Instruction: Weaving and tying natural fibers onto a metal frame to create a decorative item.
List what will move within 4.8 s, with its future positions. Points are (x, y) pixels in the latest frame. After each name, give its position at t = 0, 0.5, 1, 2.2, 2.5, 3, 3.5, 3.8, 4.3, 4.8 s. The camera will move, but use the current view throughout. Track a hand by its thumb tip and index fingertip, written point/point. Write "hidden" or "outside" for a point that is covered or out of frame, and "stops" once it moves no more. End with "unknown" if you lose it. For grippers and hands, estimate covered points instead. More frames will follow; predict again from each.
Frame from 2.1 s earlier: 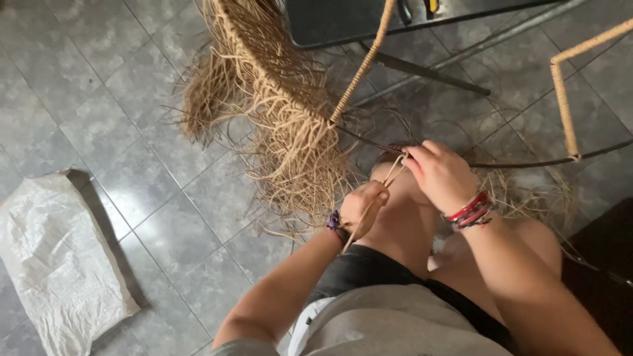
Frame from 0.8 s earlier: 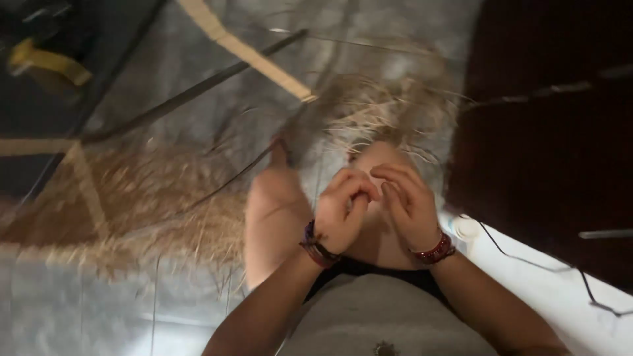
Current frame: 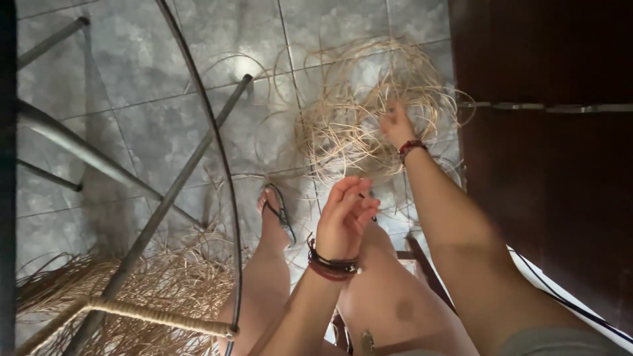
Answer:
tan fiber strand: hidden (395, 227) (515, 331) (632, 258) (613, 166) (582, 263) (564, 280) (564, 297) (550, 340) (534, 342)
left hand: (353, 194)/(355, 179) (385, 157)/(411, 153) (492, 327)/(472, 320) (536, 182)/(560, 205) (534, 342)/(551, 295) (573, 241)/(574, 265) (498, 190)/(529, 177) (494, 214)/(544, 209) (544, 300)/(540, 243) (511, 307)/(533, 293)
right hand: (382, 116)/(388, 103) (401, 247)/(421, 278) (550, 210)/(494, 196) outside/(585, 304) outside/(596, 204) outside/(570, 256) (573, 327)/outside (536, 324)/(513, 339) (547, 292)/(524, 317) (537, 332)/(497, 342)

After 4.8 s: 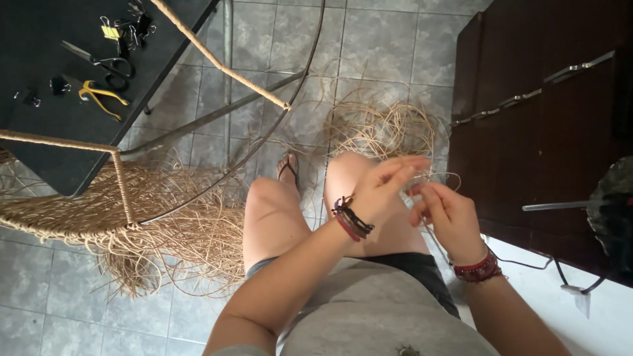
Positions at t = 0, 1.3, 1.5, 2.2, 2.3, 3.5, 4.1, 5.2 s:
tan fiber strand: (421, 188) (317, 206) (329, 241) (284, 236) (279, 224) (241, 238) (183, 201) (237, 197)
left hand: (416, 168)/(425, 166) (241, 244)/(235, 243) (334, 250)/(313, 200) (243, 255)/(236, 263) (226, 265)/(226, 257) (187, 271)/(195, 262) (228, 227)/(232, 218) (268, 235)/(267, 233)
right hand: (425, 188)/(410, 193) (391, 205)/(403, 206) (327, 247)/(343, 246) (316, 231)/(327, 229) (331, 217)/(344, 216) (293, 222)/(295, 222) (209, 182)/(203, 185) (235, 210)/(233, 212)

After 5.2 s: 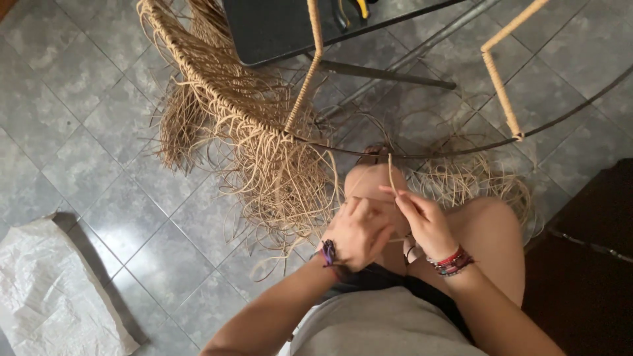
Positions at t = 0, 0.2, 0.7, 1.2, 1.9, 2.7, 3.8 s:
tan fiber strand: (392, 178) (390, 172) (386, 160) (386, 178) (379, 179) (370, 180) (356, 178)
left hand: (391, 231)/(386, 227) (395, 171)/(391, 170) (395, 199)/(393, 184) (370, 193)/(375, 200) (392, 246)/(391, 250) (368, 200)/(380, 200) (355, 209)/(347, 174)
right hand: (392, 193)/(382, 190) (400, 203)/(398, 192) (399, 181)/(397, 178) (393, 182)/(395, 180) (390, 175)/(384, 183) (374, 179)/(370, 184) (361, 175)/(354, 178)

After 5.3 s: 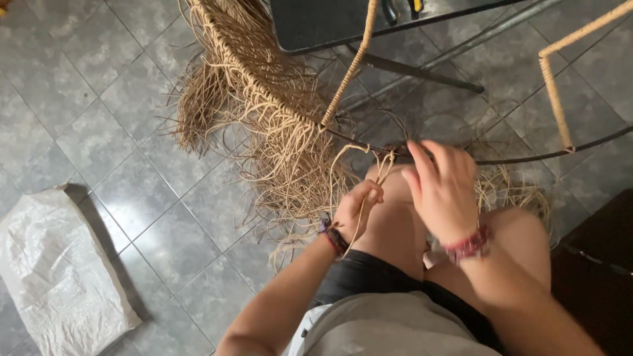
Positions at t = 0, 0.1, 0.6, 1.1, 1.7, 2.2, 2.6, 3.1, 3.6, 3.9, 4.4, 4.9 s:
tan fiber strand: (379, 178) (375, 175) (318, 138) hidden hidden hidden hidden hidden hidden hidden hidden hidden
tan fiber strand: hidden hidden hidden hidden hidden hidden hidden (595, 241) outside outside outside outside
left hand: (376, 189)/(384, 198) (374, 183)/(378, 188) (316, 145)/(318, 140) (321, 195)/(333, 191) (577, 244)/(590, 242) (586, 228)/(586, 225) (593, 226)/(593, 223) (575, 234)/(574, 233) outside outside outside/(576, 348) outside
right hand: (403, 173)/(405, 153) (393, 163)/(391, 150) (368, 150)/(398, 164) (435, 203)/(433, 182) (576, 266)/(578, 258) (541, 217)/(537, 219) (527, 224)/(506, 218) (612, 237)/(599, 237) outside outside outside outside

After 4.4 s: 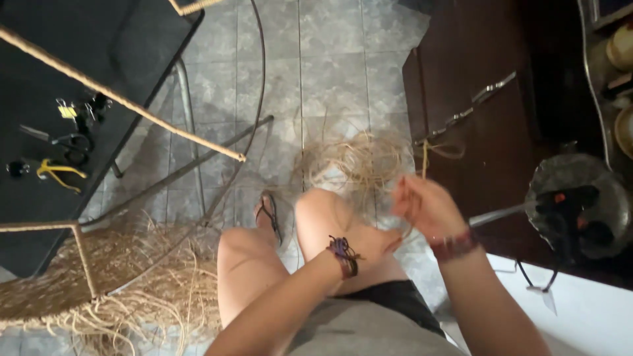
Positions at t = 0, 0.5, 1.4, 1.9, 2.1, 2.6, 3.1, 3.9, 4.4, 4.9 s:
tan fiber strand: (417, 203) (401, 200) (395, 198) (376, 197) (388, 209) (379, 184) (344, 237) (289, 276) (272, 288) (252, 275)
left hand: (400, 236)/(394, 238) (380, 121)/(390, 116) (348, 150)/(358, 150) (337, 158)/(349, 162) (373, 199)/(383, 208) (378, 219)/(370, 190) (328, 207)/(355, 201) (270, 300)/(255, 294) (219, 329)/(186, 300) (207, 349)/(206, 334)
right hand: (406, 176)/(398, 181) (423, 228)/(424, 254) (415, 219)/(415, 238) (424, 202)/(412, 222) (408, 198)/(402, 208) (383, 185)/(375, 200) (351, 238)/(357, 258) (307, 263)/(315, 265) (280, 279)/(286, 278) (263, 269)/(269, 266)

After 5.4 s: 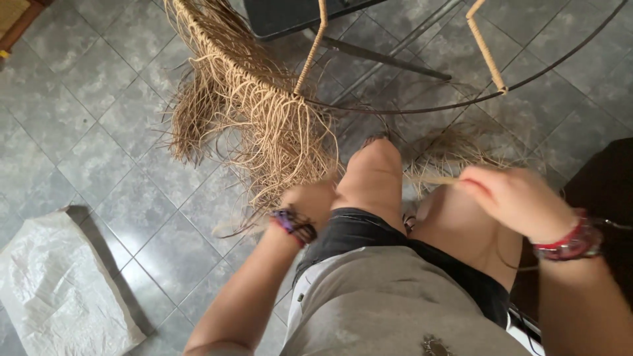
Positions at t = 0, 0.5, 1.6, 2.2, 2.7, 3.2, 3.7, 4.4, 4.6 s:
tan fiber strand: (430, 180) (404, 167) (382, 151) (358, 108) (365, 115) (393, 132) (388, 116) (381, 132) (388, 139)
left hand: (337, 194)/(334, 186) (336, 168)/(337, 169) (303, 148)/(311, 144) (378, 162)/(380, 155) (375, 128)/(371, 125) (396, 135)/(393, 128) (396, 146)/(391, 134) (390, 146)/(392, 134) (386, 179)/(385, 186)
right hand: (460, 188)/(460, 188) (465, 178)/(475, 189) (465, 169)/(468, 168) (400, 108)/(391, 101) (382, 112)/(383, 100) (399, 154)/(401, 146) (407, 130)/(403, 131) (383, 141)/(384, 137) (396, 133)/(393, 130)

